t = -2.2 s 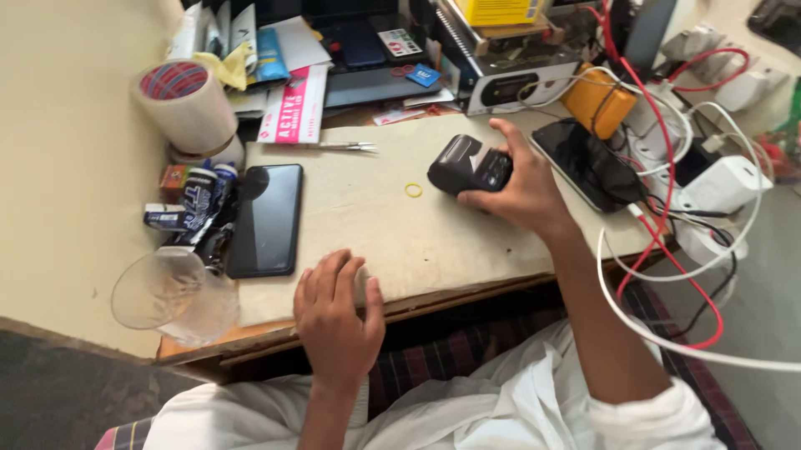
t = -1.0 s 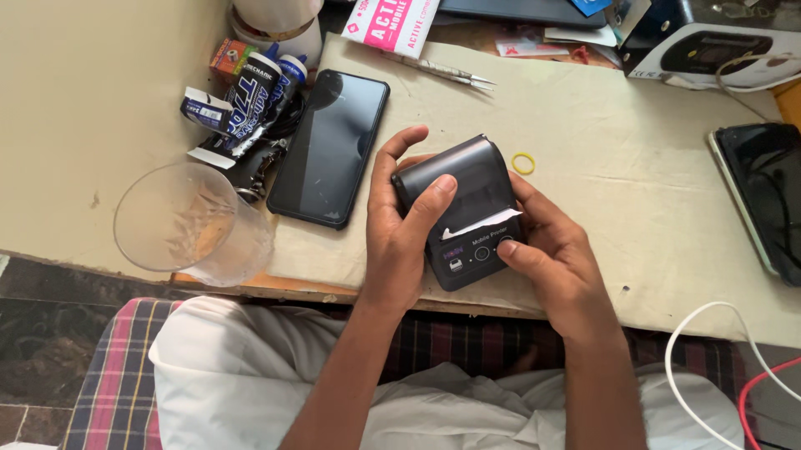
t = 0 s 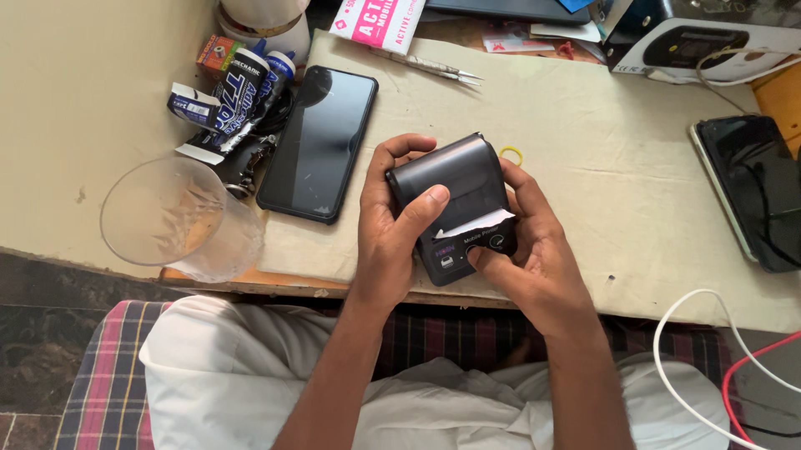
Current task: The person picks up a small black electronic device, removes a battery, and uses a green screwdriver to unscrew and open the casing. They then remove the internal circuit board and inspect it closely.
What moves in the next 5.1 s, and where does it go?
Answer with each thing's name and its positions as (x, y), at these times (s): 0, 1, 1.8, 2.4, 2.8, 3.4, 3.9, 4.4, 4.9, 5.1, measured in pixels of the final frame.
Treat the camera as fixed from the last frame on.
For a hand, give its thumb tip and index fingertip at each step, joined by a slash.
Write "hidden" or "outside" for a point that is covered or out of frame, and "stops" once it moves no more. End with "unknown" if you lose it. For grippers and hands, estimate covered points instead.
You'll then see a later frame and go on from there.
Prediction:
left hand: (440, 193)/(429, 143) (472, 215)/(429, 132) (469, 211)/(430, 133) (448, 197)/(429, 140) (444, 199)/(430, 141) (446, 200)/(429, 140) (442, 194)/(422, 134) (433, 177)/(412, 118) (470, 225)/(427, 127) (471, 241)/(436, 139)
right hand: (474, 257)/(489, 161) (476, 255)/(491, 162) (476, 252)/(494, 159) (474, 251)/(492, 158) (471, 252)/(491, 161) (503, 246)/(496, 168) (505, 258)/(494, 167) (498, 234)/(496, 166) (504, 241)/(503, 160) (497, 248)/(508, 154)

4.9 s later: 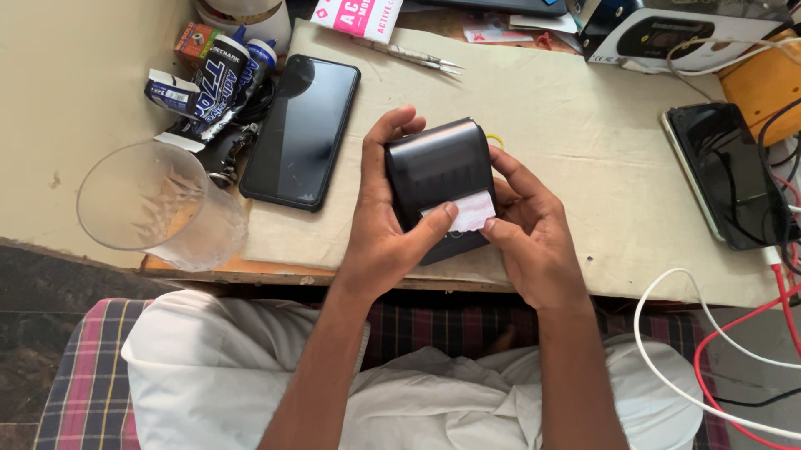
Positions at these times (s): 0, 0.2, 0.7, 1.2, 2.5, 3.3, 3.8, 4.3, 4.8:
black mobile printer: (441, 188) (445, 189) (460, 187) (464, 182) (551, 122) (618, 147) (545, 201) (467, 175) (431, 192)
black battery pack: hidden hidden hidden hidden (495, 182) (489, 90) (477, 89) stops
left hand: (451, 211)/(407, 115) (453, 227)/(416, 126) (473, 250)/(427, 122) (478, 239)/(431, 117) (468, 154)/(473, 121) (516, 51)/(511, 29) (498, 255)/(541, 107) (451, 229)/(419, 126) (427, 238)/(401, 142)
right hand: (486, 226)/(483, 148) (478, 233)/(486, 141) (467, 229)/(478, 217) (477, 218)/(490, 208) (578, 151)/(591, 92) (700, 156)/(603, 116) (631, 154)/(533, 181) (522, 170)/(519, 162) (523, 397)/(515, 392)

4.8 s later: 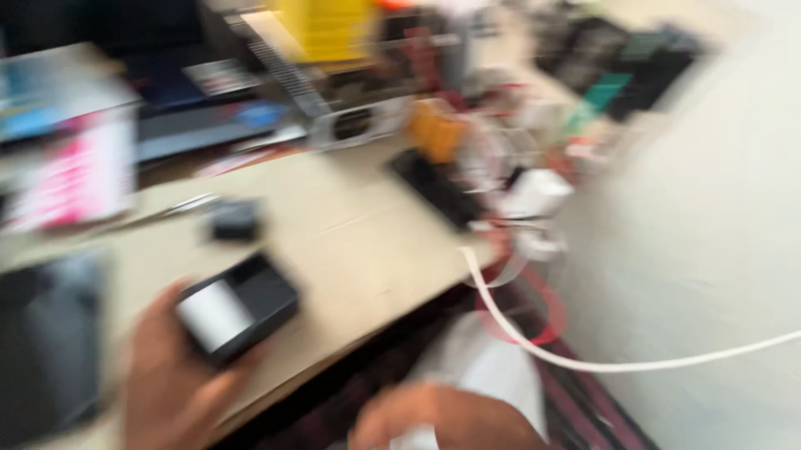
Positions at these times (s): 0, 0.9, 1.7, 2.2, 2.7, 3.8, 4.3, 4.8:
black mobile printer: (238, 309) (239, 305) (264, 294) (266, 297) (268, 296) (261, 294) stops
green screwdriver: hidden outside (459, 180) (367, 306) (357, 301) (356, 300) (352, 292) (364, 286)
left hand: (257, 349)/(183, 284) (252, 340)/(178, 277) (270, 338)/(212, 260) (266, 345)/(214, 266) (256, 347)/(220, 265) (250, 345)/(209, 262) stops
right hand: (400, 424)/(395, 424) (566, 48)/(583, 50) unknown

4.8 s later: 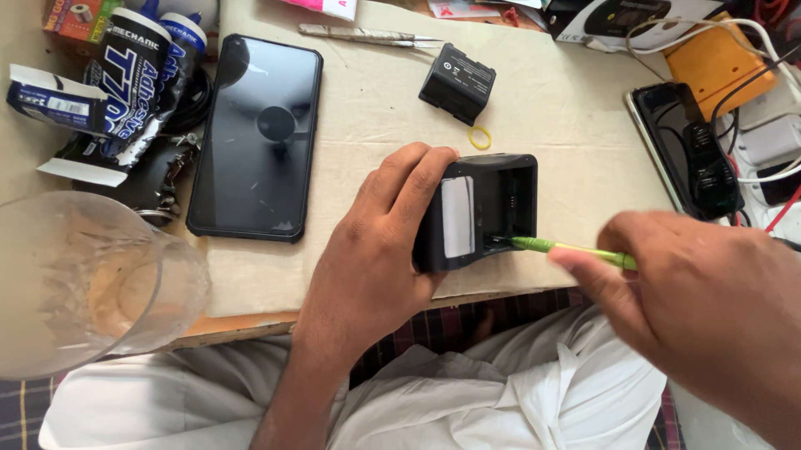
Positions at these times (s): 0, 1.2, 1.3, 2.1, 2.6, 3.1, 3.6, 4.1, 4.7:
green screwdriver: (569, 251) (567, 247) (565, 243) (570, 238) (564, 247) (566, 234) (557, 235) (553, 237) (553, 223)
left hand: (429, 261)/(449, 152) (436, 262)/(449, 156) (438, 261)/(449, 155) (458, 265)/(456, 158) (468, 261)/(452, 162) stops
right hand: (577, 268)/(617, 273) (540, 261)/(553, 219) (553, 254)/(580, 232) (546, 245)/(583, 235) (551, 266)/(562, 216) (562, 236)/(553, 206) (545, 251)/(563, 203) (560, 245)/(563, 204) (554, 239)/(556, 198)

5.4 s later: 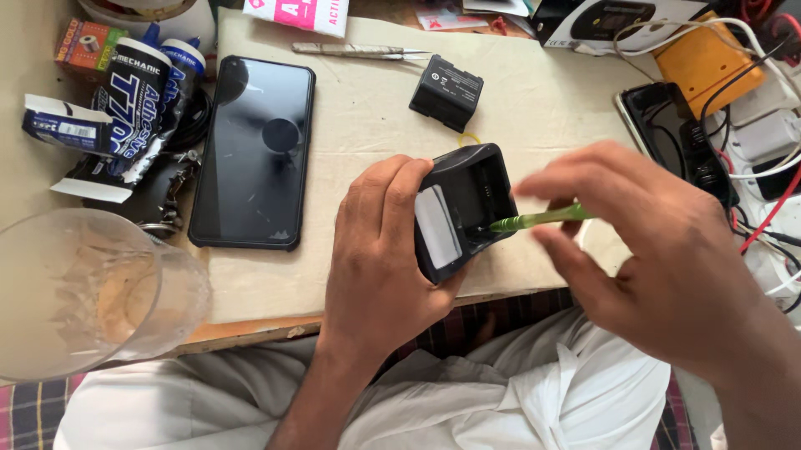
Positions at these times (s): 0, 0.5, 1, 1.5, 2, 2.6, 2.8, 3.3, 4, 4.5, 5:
black mobile printer: (463, 210) (461, 209) (465, 211) (456, 202) (544, 144) (500, 153) (493, 166) (488, 178) (536, 151) (532, 151) (456, 174)
green screwdriver: (538, 219) (540, 228) (515, 232) (647, 143) hidden hidden hidden hidden hidden hidden hidden
left hand: (464, 256)/(425, 163) (464, 254)/(422, 162) (460, 257)/(428, 164) (469, 243)/(408, 153) (577, 157)/(477, 125) (523, 118)/(478, 77) (502, 129)/(490, 80) (472, 137)/(477, 99) (586, 166)/(496, 92) (586, 169)/(480, 90) (380, 145)/(425, 96)
right hand: (531, 237)/(536, 185) (553, 229)/(580, 224) (536, 252)/(531, 229) (626, 146)/(638, 145) (597, 156)/(520, 128) (559, 123)/(525, 80) (523, 121)/(507, 79) (508, 147)/(505, 94) (605, 164)/(557, 105) (595, 151)/(544, 105) (410, 146)/(426, 73)

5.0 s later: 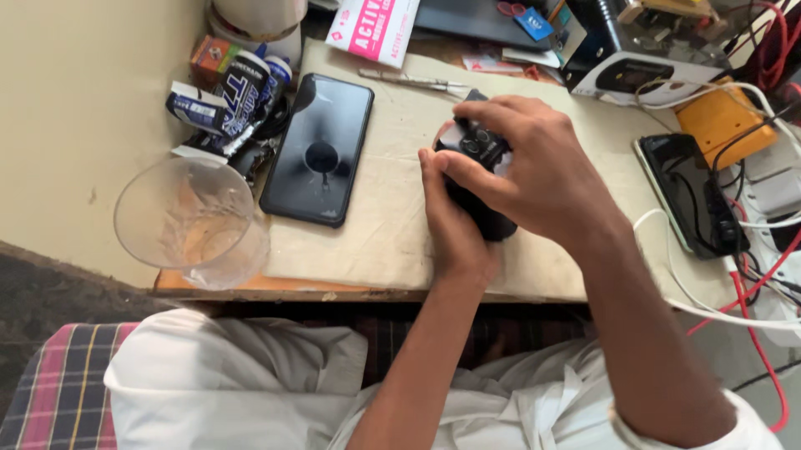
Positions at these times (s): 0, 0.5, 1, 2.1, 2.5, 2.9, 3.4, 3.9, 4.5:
black mobile printer: (479, 185) (495, 186) (473, 226) (464, 225) (474, 215) (477, 223) (469, 229) (473, 232) (475, 235)
black printer control panel cover: (474, 143) (576, 110) (600, 167) (472, 320) (445, 353) (494, 311) (636, 194) (574, 143) (574, 143)
left hand: (417, 155)/(460, 120) (417, 158)/(465, 128) (432, 164)/(500, 176) (418, 167)/(475, 178) (435, 156)/(493, 178) (447, 164)/(491, 181) (423, 171)/(465, 190) (447, 193)/(461, 194) (437, 190)/(458, 203)
right hand: (443, 153)/(463, 98) (645, 74)/(555, 82) (663, 152)/(587, 146) (510, 320)/(520, 290) (454, 365)/(461, 327) (427, 369)/(421, 338) (626, 224)/(661, 194) (554, 205)/(567, 185) (504, 258)/(528, 202)

